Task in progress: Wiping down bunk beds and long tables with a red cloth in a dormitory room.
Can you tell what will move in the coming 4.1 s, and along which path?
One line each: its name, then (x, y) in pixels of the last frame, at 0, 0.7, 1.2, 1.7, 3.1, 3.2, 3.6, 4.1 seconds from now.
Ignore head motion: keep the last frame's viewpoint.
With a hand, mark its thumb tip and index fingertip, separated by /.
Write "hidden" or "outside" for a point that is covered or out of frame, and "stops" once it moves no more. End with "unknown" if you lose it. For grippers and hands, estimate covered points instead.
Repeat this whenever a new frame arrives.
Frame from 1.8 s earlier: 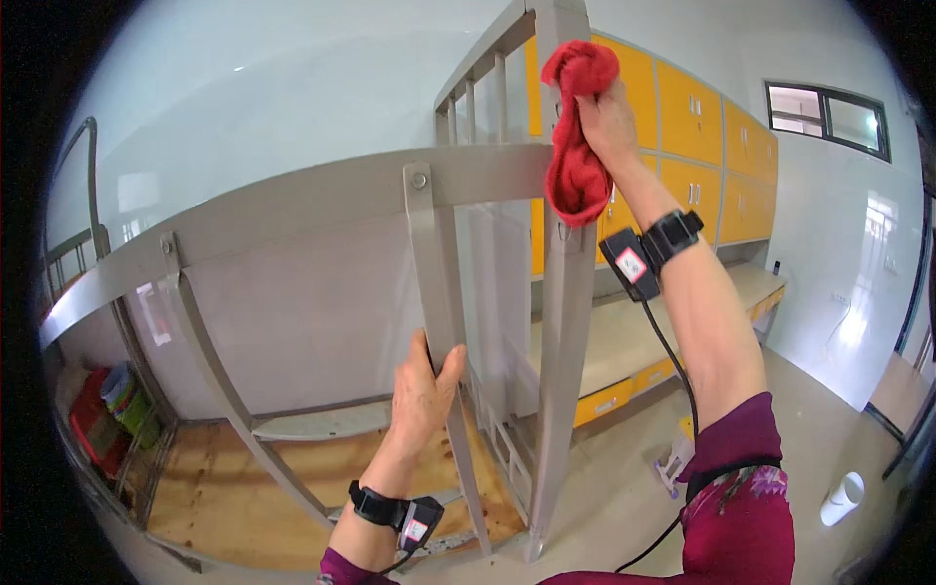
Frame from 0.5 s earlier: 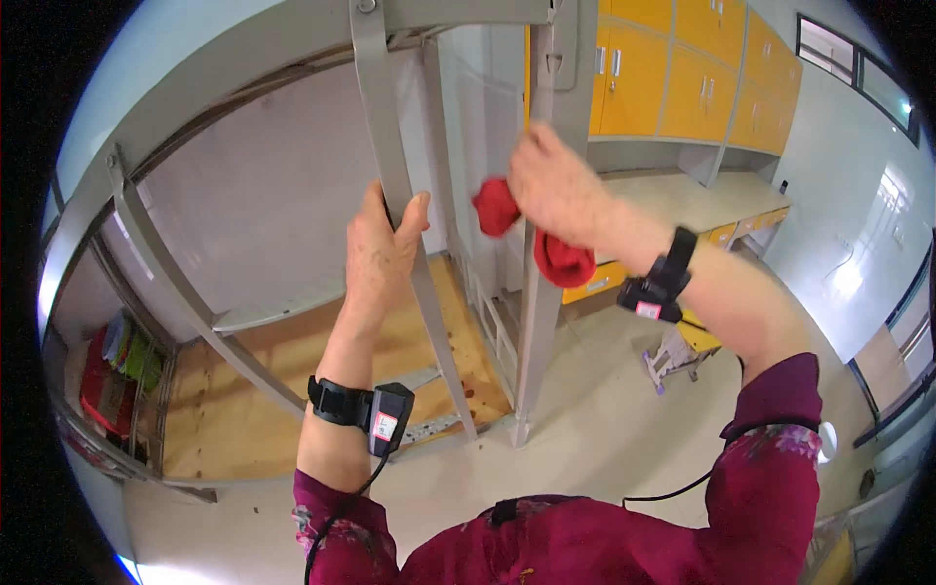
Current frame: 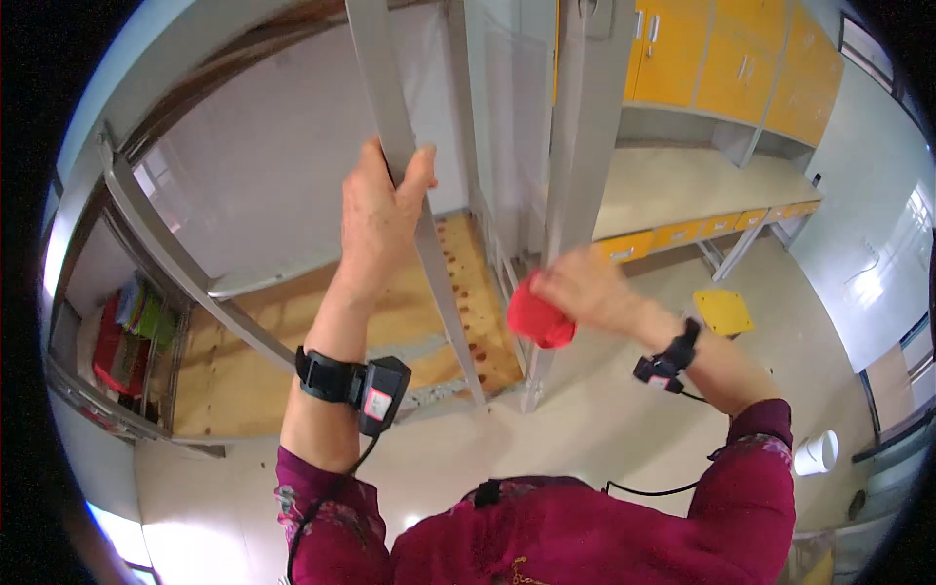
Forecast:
red cloth: (538, 313) (541, 353) (560, 319) (544, 330) (552, 379) (559, 386) (511, 290) (523, 334)
left hand: (433, 153)/(412, 159) (406, 134)/(389, 131) (336, 131)/(332, 139) (326, 130)/(306, 158) (541, 377)/(553, 376) (543, 380)/(553, 377) (506, 286)/(509, 284) (527, 339)/(525, 347)
right hand: (561, 295)/(545, 282) (521, 352)/(551, 332) (553, 317)/(548, 310) (538, 349)/(528, 331) (562, 407)/(559, 392) (573, 411)/(572, 397) (617, 181)/(595, 170) (615, 148)/(569, 107)

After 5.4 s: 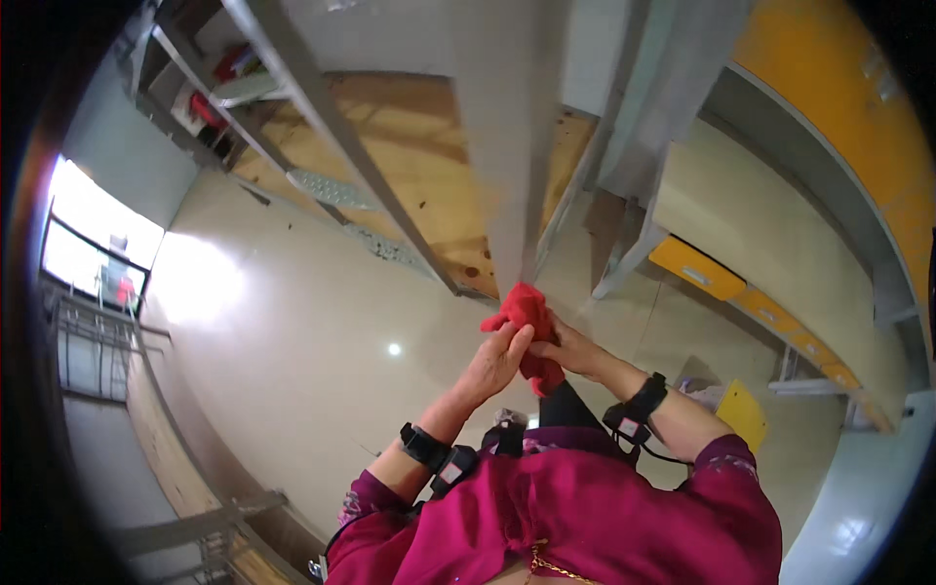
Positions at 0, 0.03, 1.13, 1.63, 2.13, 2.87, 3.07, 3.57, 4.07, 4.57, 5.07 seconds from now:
red cloth: (526, 325) (524, 327) (557, 192) (592, 144) (539, 240) (673, 217) (649, 188) (713, 192) (773, 285) (765, 313) (788, 302)
left hand: (524, 329)/(522, 337) (522, 332)/(521, 337) (397, 253)/(361, 238) (390, 282)/(328, 284) (383, 263)/(349, 253) (428, 199)/(375, 206) (407, 210)/(361, 218) (443, 295)/(398, 292) (628, 255)/(621, 246) (698, 267)/(710, 249) (736, 275)/(743, 260)
right hand: (538, 341)/(532, 301) (532, 342)/(524, 305) (559, 185)/(557, 184) (592, 143)/(586, 135) (529, 238)/(537, 242) (675, 244)/(675, 226) (644, 208)/(648, 191) (725, 206)/(730, 195) (759, 288)/(762, 290) (760, 312)/(769, 300) (794, 304)/(798, 297)

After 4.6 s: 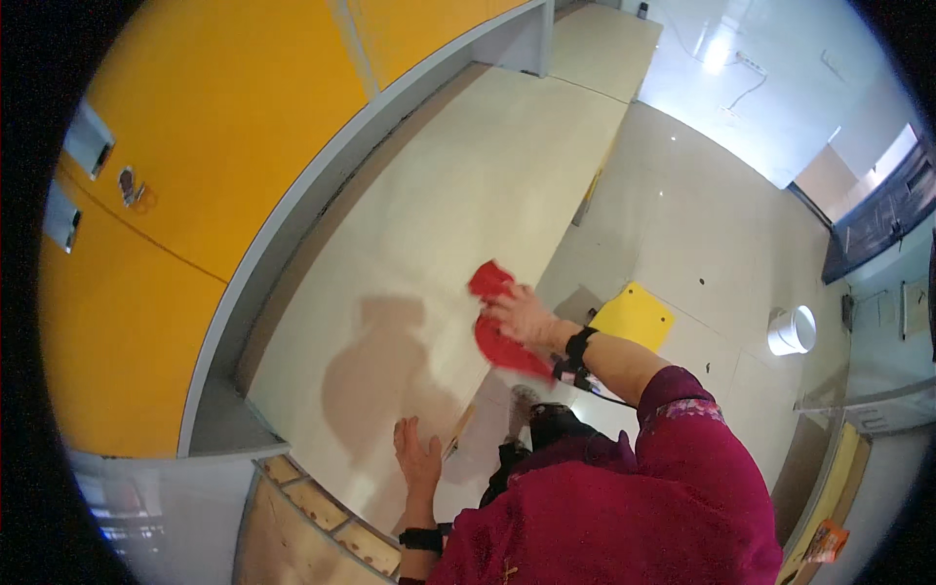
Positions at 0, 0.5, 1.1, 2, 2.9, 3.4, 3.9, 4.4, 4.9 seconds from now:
red cloth: (500, 322) (498, 271) (516, 248) (507, 225) (611, 89) (605, 95) (656, 92) (627, 53) (634, 41)
left hand: (434, 440)/(414, 419) (447, 393)/(428, 372) (500, 273)/(485, 253) (479, 348)/(455, 320) (536, 202)/(510, 191) (599, 132)/(587, 113) (601, 147)/(574, 119) (600, 114)/(575, 105) (618, 76)/(603, 68)
right hand: (498, 331)/(484, 312) (496, 264)/(487, 251) (515, 255)/(505, 232) (525, 236)/(512, 219) (603, 116)/(600, 108) (607, 126)/(598, 117) (649, 99)/(643, 97) (633, 76)/(625, 70) (647, 38)/(650, 38)

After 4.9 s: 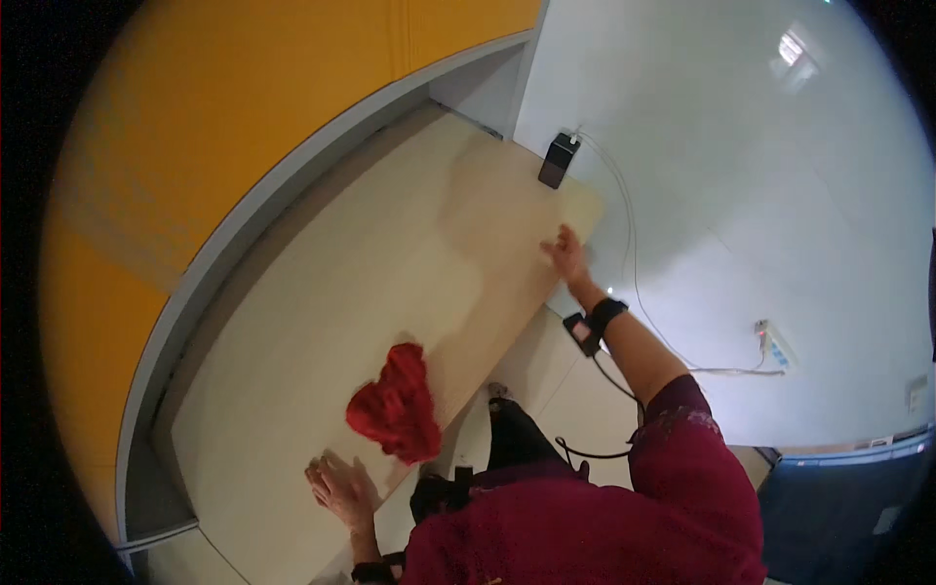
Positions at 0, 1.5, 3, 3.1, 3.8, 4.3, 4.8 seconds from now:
red cloth: (396, 407) (396, 407) (396, 407) (396, 407) (388, 410) (537, 239) (456, 269)
black power bank: (559, 159) (500, 205) (561, 173) stops
right hand: (540, 242)/(559, 227) (505, 238)/(501, 206) (549, 190)/(564, 175) (548, 191)/(564, 175) (432, 427)/(402, 416) (575, 240)/(570, 230) (478, 286)/(469, 269)

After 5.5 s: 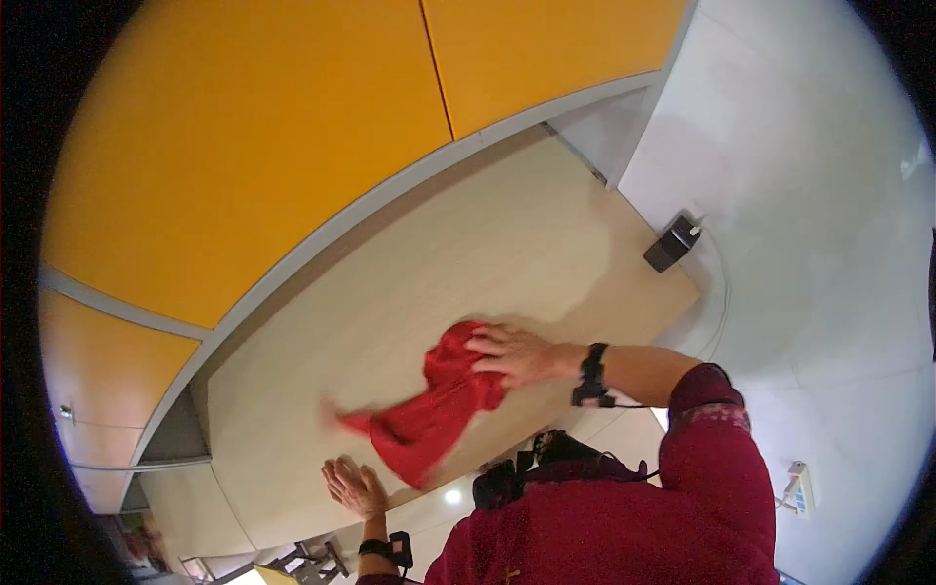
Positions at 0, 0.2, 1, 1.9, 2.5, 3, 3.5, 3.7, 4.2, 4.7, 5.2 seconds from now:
red cloth: (436, 402) (552, 297) (583, 328) (479, 312) (352, 401) (431, 327) (343, 492) (353, 506) (354, 477) (332, 483) (366, 451)
left hand: (363, 469)/(337, 461) (365, 472)/(339, 463) (367, 466)/(340, 457) (375, 506)/(340, 490) (385, 506)/(354, 490) (397, 510)/(372, 501) (363, 527)/(336, 515) (355, 531)/(343, 514) (342, 515)/(329, 494) (299, 511)/(296, 498) (348, 531)/(341, 520)
right hand: (500, 377)/(475, 359) (553, 263)/(544, 242) (581, 346)/(584, 316) (480, 330)/(472, 303) (361, 413)/(339, 405) (434, 339)/(412, 320) (329, 500)/(314, 501) (346, 517)/(331, 517) (346, 463)/(339, 457) (332, 458)/(326, 452) (365, 468)/(347, 433)

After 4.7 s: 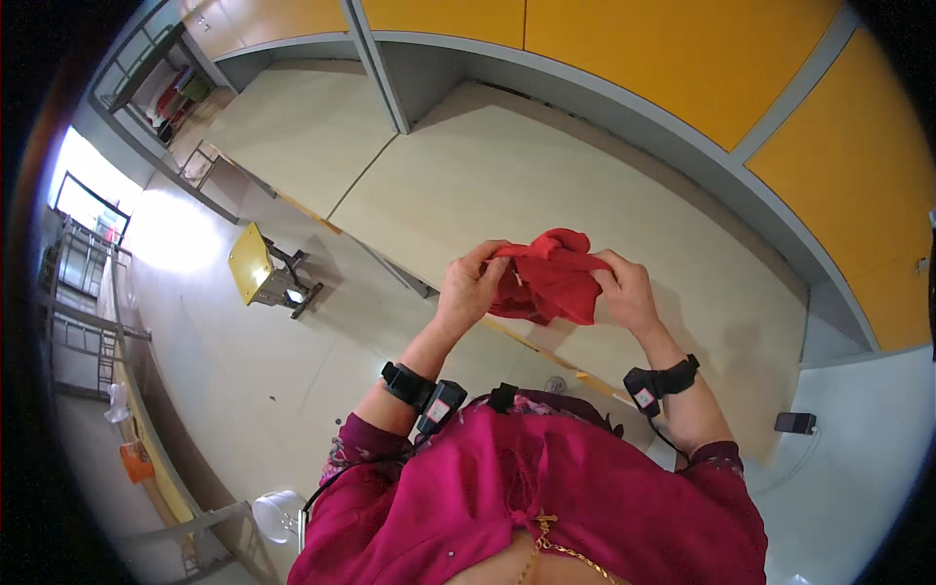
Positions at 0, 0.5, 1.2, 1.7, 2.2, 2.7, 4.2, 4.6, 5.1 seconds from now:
red cloth: (547, 278) (548, 291) (691, 317) (500, 281) (508, 223) (371, 182) (314, 172) (312, 163) (310, 163)
left hand: (504, 256)/(512, 247) (462, 312)/(462, 299) (458, 337)/(453, 308) (404, 392)/(397, 378) (373, 385)/(373, 381) (314, 359)/(315, 358) (277, 267)/(280, 250) (268, 276)/(270, 265) (258, 263)/(261, 261)
right hand: (596, 270)/(591, 262) (540, 298)/(560, 266) (694, 306)/(715, 303) (495, 298)/(488, 270) (505, 224)/(508, 202) (364, 188)/(363, 168) (308, 183)/(316, 168) (303, 175)/(313, 160) (300, 176)/(312, 159)

